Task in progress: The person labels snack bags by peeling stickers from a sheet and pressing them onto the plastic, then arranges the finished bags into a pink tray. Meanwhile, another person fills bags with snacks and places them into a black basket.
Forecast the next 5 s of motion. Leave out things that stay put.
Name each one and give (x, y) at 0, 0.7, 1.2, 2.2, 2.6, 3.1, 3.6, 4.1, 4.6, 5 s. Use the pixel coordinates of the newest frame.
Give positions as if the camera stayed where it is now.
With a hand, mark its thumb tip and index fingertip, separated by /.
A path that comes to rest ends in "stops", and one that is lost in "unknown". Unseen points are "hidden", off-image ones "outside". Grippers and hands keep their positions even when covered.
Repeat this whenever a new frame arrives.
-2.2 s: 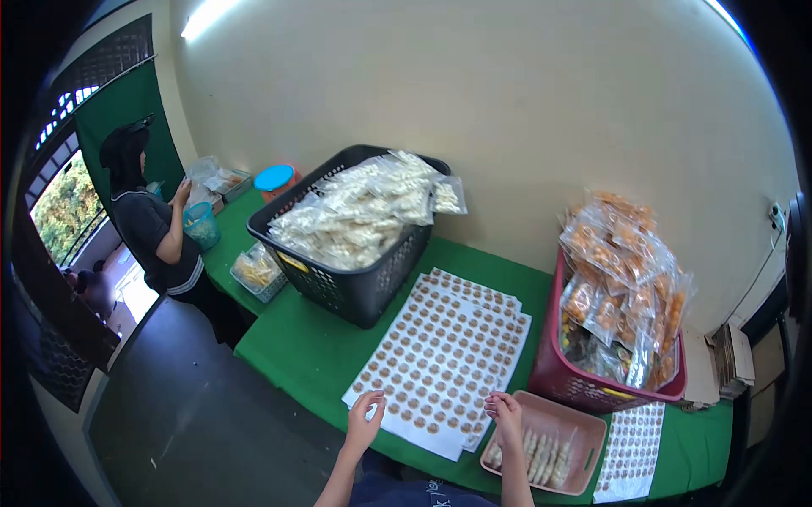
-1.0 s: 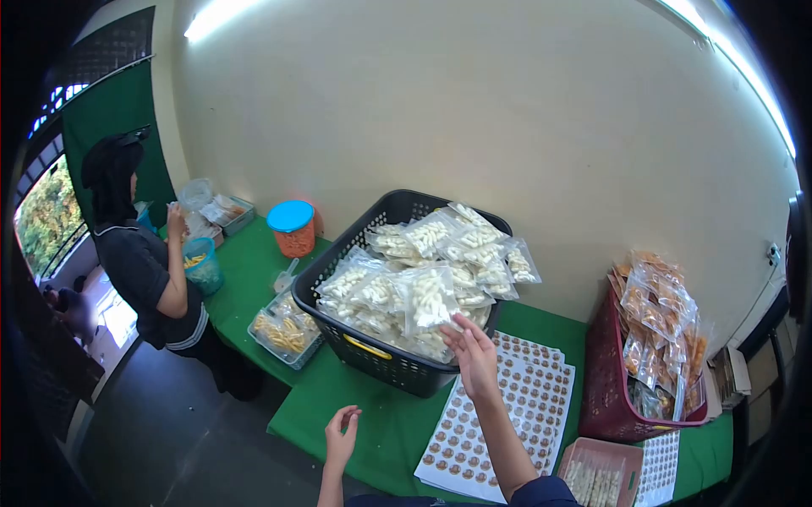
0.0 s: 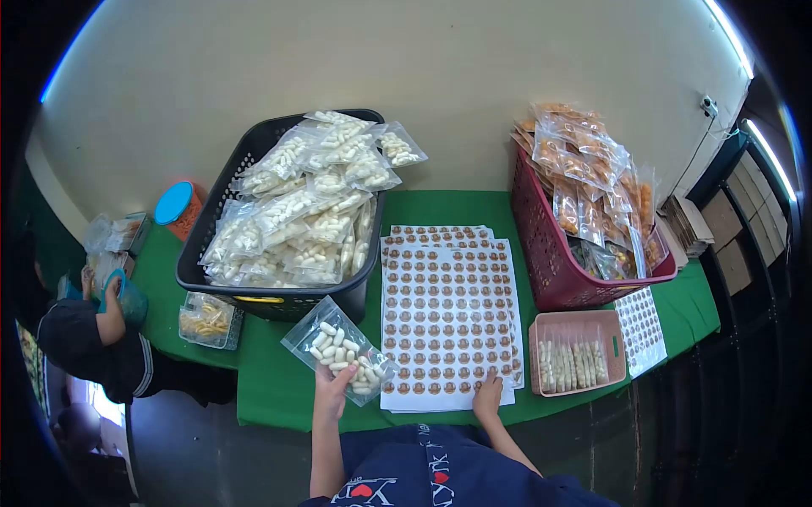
clear bag of white snacks: (340, 351) (353, 350) (379, 347) (401, 345) (399, 341) (400, 338) stops
round brown sticker: (494, 385) (484, 385) (451, 353) (403, 349) stops
left hand: (353, 366)/(336, 341) (365, 365)/(349, 341) (380, 357)/(382, 344) (399, 355)/(399, 343) (402, 358)/(400, 343) (402, 352)/(398, 334) (399, 350)/(402, 339) (395, 347)/(398, 339) (392, 349)/(396, 354) (395, 354)/(394, 355)
right hand: (480, 387)/(490, 377) (477, 388)/(484, 383) (461, 354)/(460, 353) (410, 350)/(418, 326) (413, 340)/(432, 313) (407, 344)/(408, 331) (411, 340)/(410, 332) (410, 344)/(408, 336) (405, 356)/(407, 342) (407, 356)/(408, 343)

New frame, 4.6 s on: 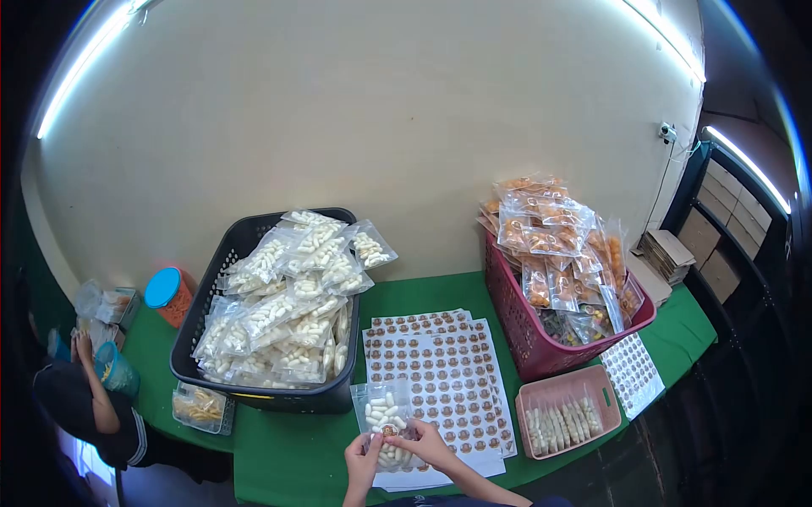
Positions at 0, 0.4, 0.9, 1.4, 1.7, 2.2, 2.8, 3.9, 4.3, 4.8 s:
clear bag of white snacks: (384, 422) (386, 424) (394, 426) (390, 432) (387, 427) (389, 420) (390, 418) (373, 446) (374, 444) (379, 452)
round brown sticker: (387, 432) (389, 436) (397, 439) (394, 442) (393, 437) (394, 430) (394, 427) (377, 455) (377, 452) (383, 460)
left hand: (378, 437)/(382, 441) (381, 442)/(381, 442) (389, 443)/(388, 437) (390, 441)/(388, 435) (389, 442)/(384, 434) (387, 436)/(385, 431) (390, 434)/(388, 429) (365, 431)/(365, 429) stops
right hand: (390, 442)/(391, 430) (392, 442)/(392, 430) (401, 433)/(399, 430) (398, 433)/(396, 435) (403, 423)/(393, 426) (396, 435)/(393, 422) (396, 424)/(395, 418) (373, 432)/(372, 425) (377, 431)/(377, 427) (381, 433)/(382, 430)

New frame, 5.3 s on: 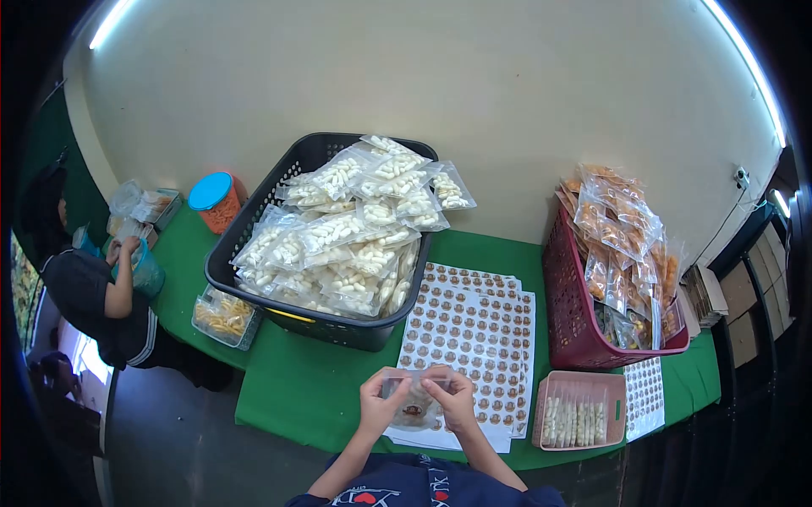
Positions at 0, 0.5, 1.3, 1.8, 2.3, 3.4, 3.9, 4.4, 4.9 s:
round brown sticker: (412, 411) (420, 411) (429, 409) (426, 409) (422, 412) hidden hidden hidden hidden
left hand: (409, 382)/(407, 380) (415, 385)/(415, 381) (405, 380)/(407, 375) (406, 377)/(407, 373) (413, 382)/(412, 380) (418, 384)/(424, 381) (401, 382)/(413, 383) (402, 406)/(395, 381) (409, 438)/(403, 423)
right hand: (424, 384)/(424, 379) (427, 383)/(428, 380) (443, 375)/(439, 374) (448, 375)/(442, 376) (434, 379)/(431, 377) (434, 382)/(434, 382) (441, 381)/(435, 380) stops

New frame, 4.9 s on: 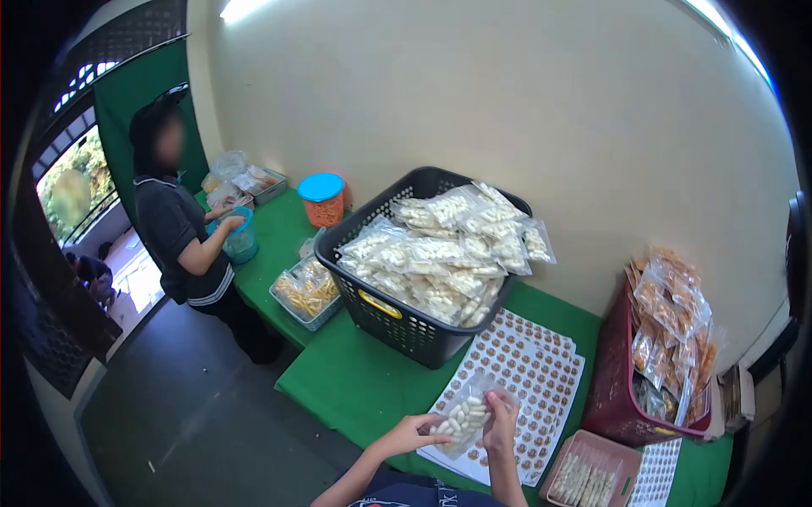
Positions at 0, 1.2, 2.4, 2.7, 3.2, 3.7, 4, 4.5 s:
clear bag of white snacks: (469, 416) (620, 464) (621, 485) stops
left hand: (447, 435)/(445, 423) (570, 493)/(565, 481) (526, 466)/(528, 458) (485, 461)/(484, 452) (439, 414)/(442, 408) (423, 279)/(422, 270) (435, 273)/(423, 247) (433, 282)/(428, 271)
right hand: (492, 394)/(491, 394) (613, 483)/(623, 472) (687, 436)/(696, 423) (663, 413)/(672, 405) (639, 413)/(650, 405) (608, 431)/(628, 416) (590, 448)/(592, 443) (574, 413)/(573, 408)

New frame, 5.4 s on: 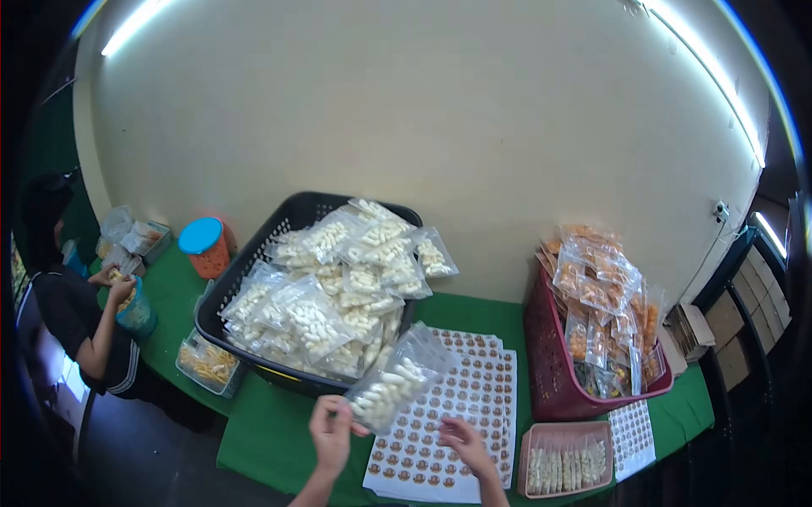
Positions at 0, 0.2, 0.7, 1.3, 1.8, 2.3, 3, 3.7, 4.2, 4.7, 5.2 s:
clear bag of white snacks: (398, 382) (408, 400) (419, 410) (391, 444) (340, 446) (344, 459) (385, 451) (405, 455) (409, 456) (406, 457) (393, 450)
round brown sticker: hidden hidden hidden hidden (449, 481) (449, 482) (439, 464) (410, 470) (413, 471) (410, 470) (399, 469)
left hand: (345, 406)/(346, 411) (380, 439)/(386, 442) (394, 446)/(399, 457) (393, 451)/(397, 448) (345, 455)/(349, 448) (353, 466)/(356, 460) (387, 459)/(392, 453) (397, 466)/(400, 456) (407, 472)/(409, 462) (404, 472)/(405, 462) (393, 469)/(394, 456)
right hand: (444, 432)/(441, 425) (412, 430)/(404, 435) (417, 452)/(419, 463) (408, 479)/(412, 487) (446, 491)/(460, 483) (445, 487)/(455, 479) (445, 464)/(443, 461) (418, 472)/(430, 453) (421, 473)/(429, 456) (418, 472)/(429, 457) (409, 470)/(422, 458)

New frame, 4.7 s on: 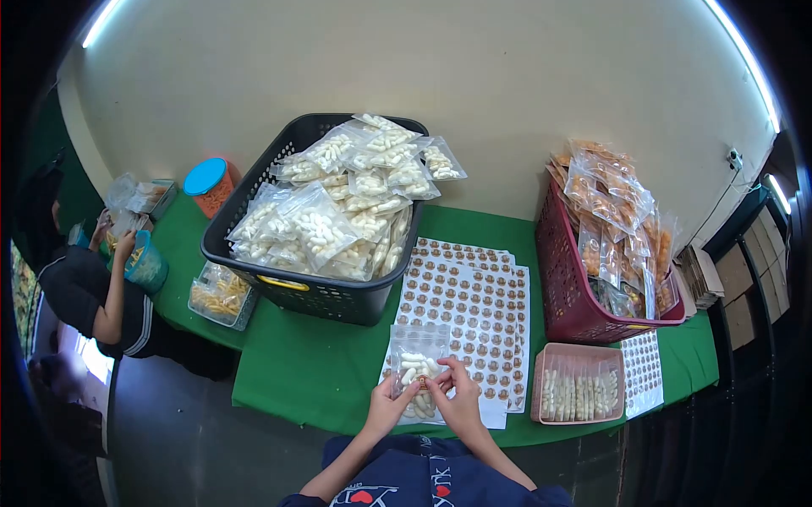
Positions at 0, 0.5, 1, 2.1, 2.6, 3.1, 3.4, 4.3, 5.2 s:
clear bag of white snacks: (419, 373) (405, 366) (423, 364) (428, 367) (430, 359) (421, 352) (417, 350) (411, 354) (479, 375)
round brown sticker: (421, 382) (410, 380) (426, 378) (431, 381) (432, 369) (424, 362) (420, 360) (412, 365) (480, 391)
left hand: (415, 383)/(417, 373) (404, 379)/(405, 365) (417, 381)/(417, 365) (423, 381)/(424, 369) (427, 379)/(426, 365) (416, 362)/(415, 357) (409, 360)/(409, 356) (408, 365)/(405, 361) (475, 388)/(468, 384)
right hand: (430, 383)/(441, 365) (420, 381)/(434, 367) (436, 378)/(437, 366) (439, 371)/(439, 367) (437, 368)/(437, 362) (423, 370)/(428, 351) (423, 369)/(423, 355) (417, 368)/(417, 358) (474, 397)/(473, 377)

